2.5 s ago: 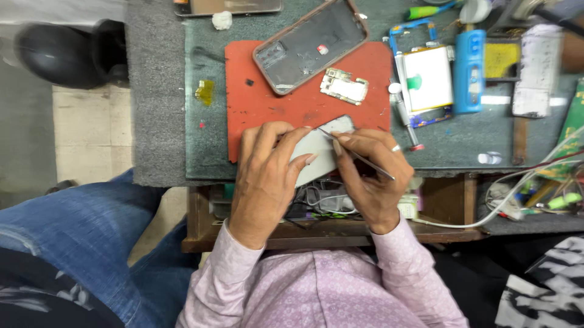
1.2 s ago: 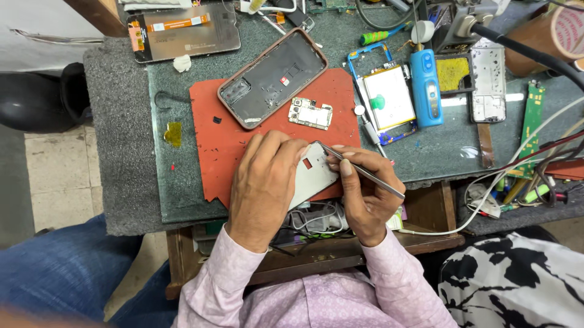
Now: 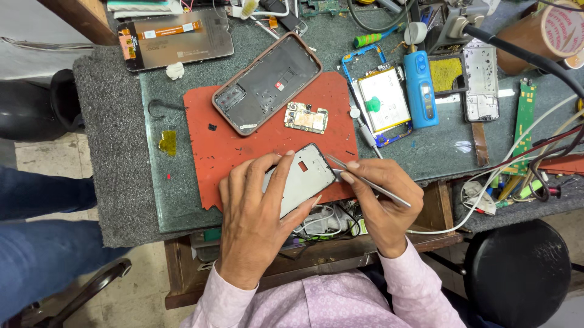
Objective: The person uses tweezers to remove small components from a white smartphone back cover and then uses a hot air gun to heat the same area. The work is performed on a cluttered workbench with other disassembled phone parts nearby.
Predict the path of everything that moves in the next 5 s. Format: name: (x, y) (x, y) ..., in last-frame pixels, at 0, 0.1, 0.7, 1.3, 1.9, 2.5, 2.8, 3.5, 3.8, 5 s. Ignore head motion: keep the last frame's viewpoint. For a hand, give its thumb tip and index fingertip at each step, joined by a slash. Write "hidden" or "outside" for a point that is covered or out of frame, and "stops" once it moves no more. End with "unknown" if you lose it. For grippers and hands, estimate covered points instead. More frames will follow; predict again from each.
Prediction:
metal tweezers: (369, 181) (370, 182) (375, 193) (372, 210) (367, 213) (364, 212) (361, 205) (356, 194) stops
right hand: (349, 173)/(353, 166) (351, 174)/(355, 167) (355, 182)/(357, 173) (352, 192)/(362, 188) (347, 193)/(356, 188) (346, 192)/(352, 187) (344, 184)/(349, 181) (337, 175)/(340, 170) stops

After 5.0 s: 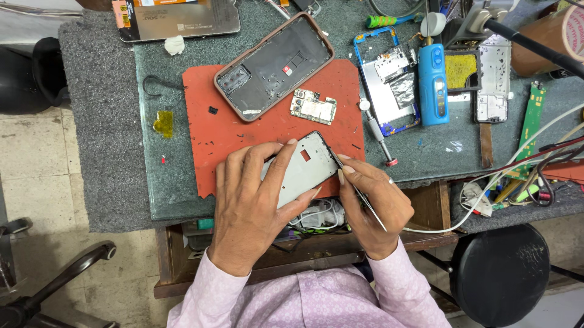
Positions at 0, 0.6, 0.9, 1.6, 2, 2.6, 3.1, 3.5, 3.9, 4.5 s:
metal tweezers: (360, 192) (366, 203) (372, 186) (359, 191) (350, 182) (350, 183) (353, 174) (349, 173) (365, 184) (376, 178)
left hand: (312, 195)/(291, 143) (299, 196)/(303, 182) (209, 154)/(212, 124) (319, 194)/(290, 146) (320, 195)/(291, 146) (318, 192)/(291, 145) (316, 196)/(289, 146) (317, 195)/(290, 146) (321, 198)/(291, 145) (322, 155)/(322, 130)
right hand: (342, 171)/(348, 167) (342, 197)/(348, 193) (350, 172)/(355, 169) (339, 169)/(347, 165) (334, 162)/(337, 157) (332, 160)/(336, 155) (329, 157)/(335, 154) (326, 163)/(332, 157) (341, 179)/(345, 176) (355, 166)/(361, 156)

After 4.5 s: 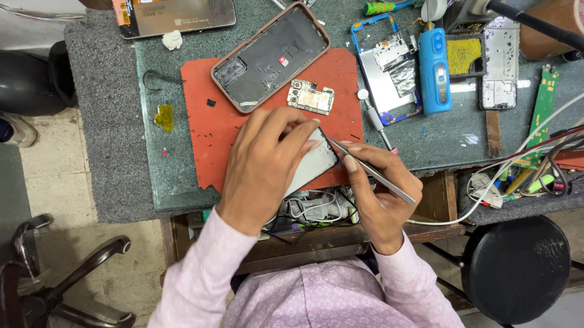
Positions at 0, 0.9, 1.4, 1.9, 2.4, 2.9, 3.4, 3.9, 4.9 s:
metal tweezers: (370, 170) (343, 184) (364, 182) (373, 165) (343, 176) (341, 177) (342, 167) (342, 167) (343, 174)
left hand: (315, 147)/(314, 121) (312, 113)/(306, 112) (288, 166)/(285, 134) (188, 150)/(171, 104) (318, 184)/(285, 131) stops
right hand: (350, 158)/(355, 148) (327, 166)/(326, 156) (341, 176)/(337, 163) (344, 156)/(348, 144) (327, 155)/(327, 145) (324, 154)/(326, 145) (322, 149)/(323, 140) (323, 149)/(325, 140) (324, 154)/(326, 146)

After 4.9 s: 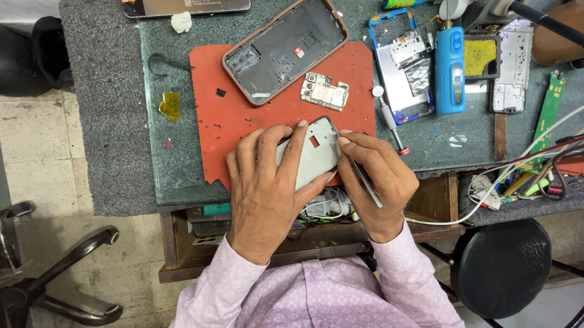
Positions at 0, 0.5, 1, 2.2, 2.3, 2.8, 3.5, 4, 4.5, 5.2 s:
metal tweezers: (360, 171) (358, 166) (362, 174) (373, 150) (370, 150) (368, 159) (360, 159) stops
left hand: (330, 177)/(301, 127) (330, 177)/(302, 126) (330, 177)/(302, 126) (327, 179)/(302, 124) (327, 179)/(302, 124) (322, 150)/(313, 110) (320, 120)/(315, 119) (315, 117)/(309, 116) (304, 143)/(302, 127) (161, 138)/(154, 152)
right hand: (339, 150)/(343, 141) (338, 148)/(341, 139) (342, 150)/(346, 144) (346, 136)/(350, 127) (344, 134)/(348, 125) (343, 154)/(350, 133) (336, 155)/(343, 133) (337, 152)/(341, 131) (335, 154)/(339, 131) (339, 151)/(343, 129)

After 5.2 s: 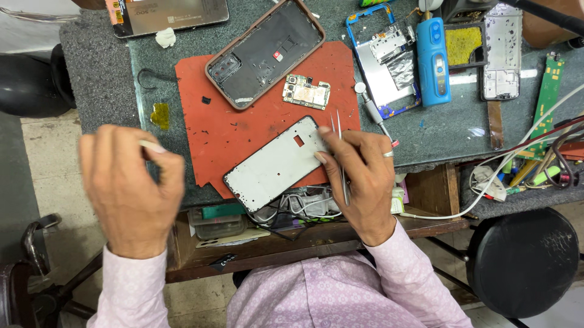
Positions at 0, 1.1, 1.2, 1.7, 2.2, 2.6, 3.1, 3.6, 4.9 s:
metal tweezers: (341, 159) (337, 153) (338, 152) (351, 145) (351, 142) (354, 139) (357, 145) (361, 151) (348, 151)
left hand: (152, 148)/(146, 161) (314, 177)/(287, 127) (314, 178)/(286, 128) (313, 180)/(286, 129) (313, 179)/(287, 130) (313, 179)/(287, 129) (312, 171)/(285, 126) (297, 156)/(298, 143) (280, 151)/(277, 130)
right hand: (322, 151)/(323, 130) (315, 145)/(316, 136) (317, 144)/(317, 134) (323, 135)/(325, 126) (319, 137)/(321, 127) (321, 133)/(324, 123) (324, 144)/(327, 134) (325, 152)/(331, 143) (316, 148)/(316, 138)

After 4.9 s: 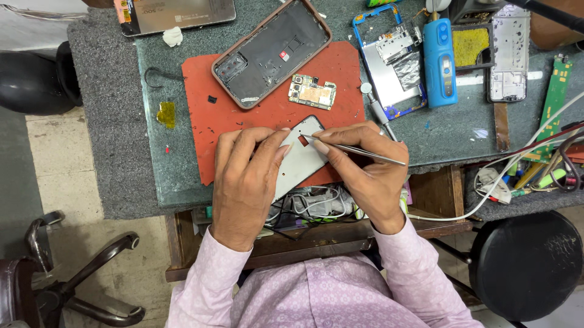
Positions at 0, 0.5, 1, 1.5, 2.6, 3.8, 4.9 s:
metal tweezers: (356, 150) (375, 149) (348, 138) (360, 121) (373, 125) (379, 163) (403, 171)
left hand: (288, 150)/(285, 128) (278, 154)/(275, 151) (304, 154)/(290, 123) (302, 154)/(289, 123) (305, 149)/(290, 122) (326, 168)/(321, 156) (288, 171)/(291, 142)
right hand: (323, 148)/(324, 137) (336, 154)/(340, 144) (320, 134)/(320, 123) (322, 122)/(326, 114) (339, 122)/(347, 111) (345, 166)/(346, 158) (369, 156)/(376, 150)

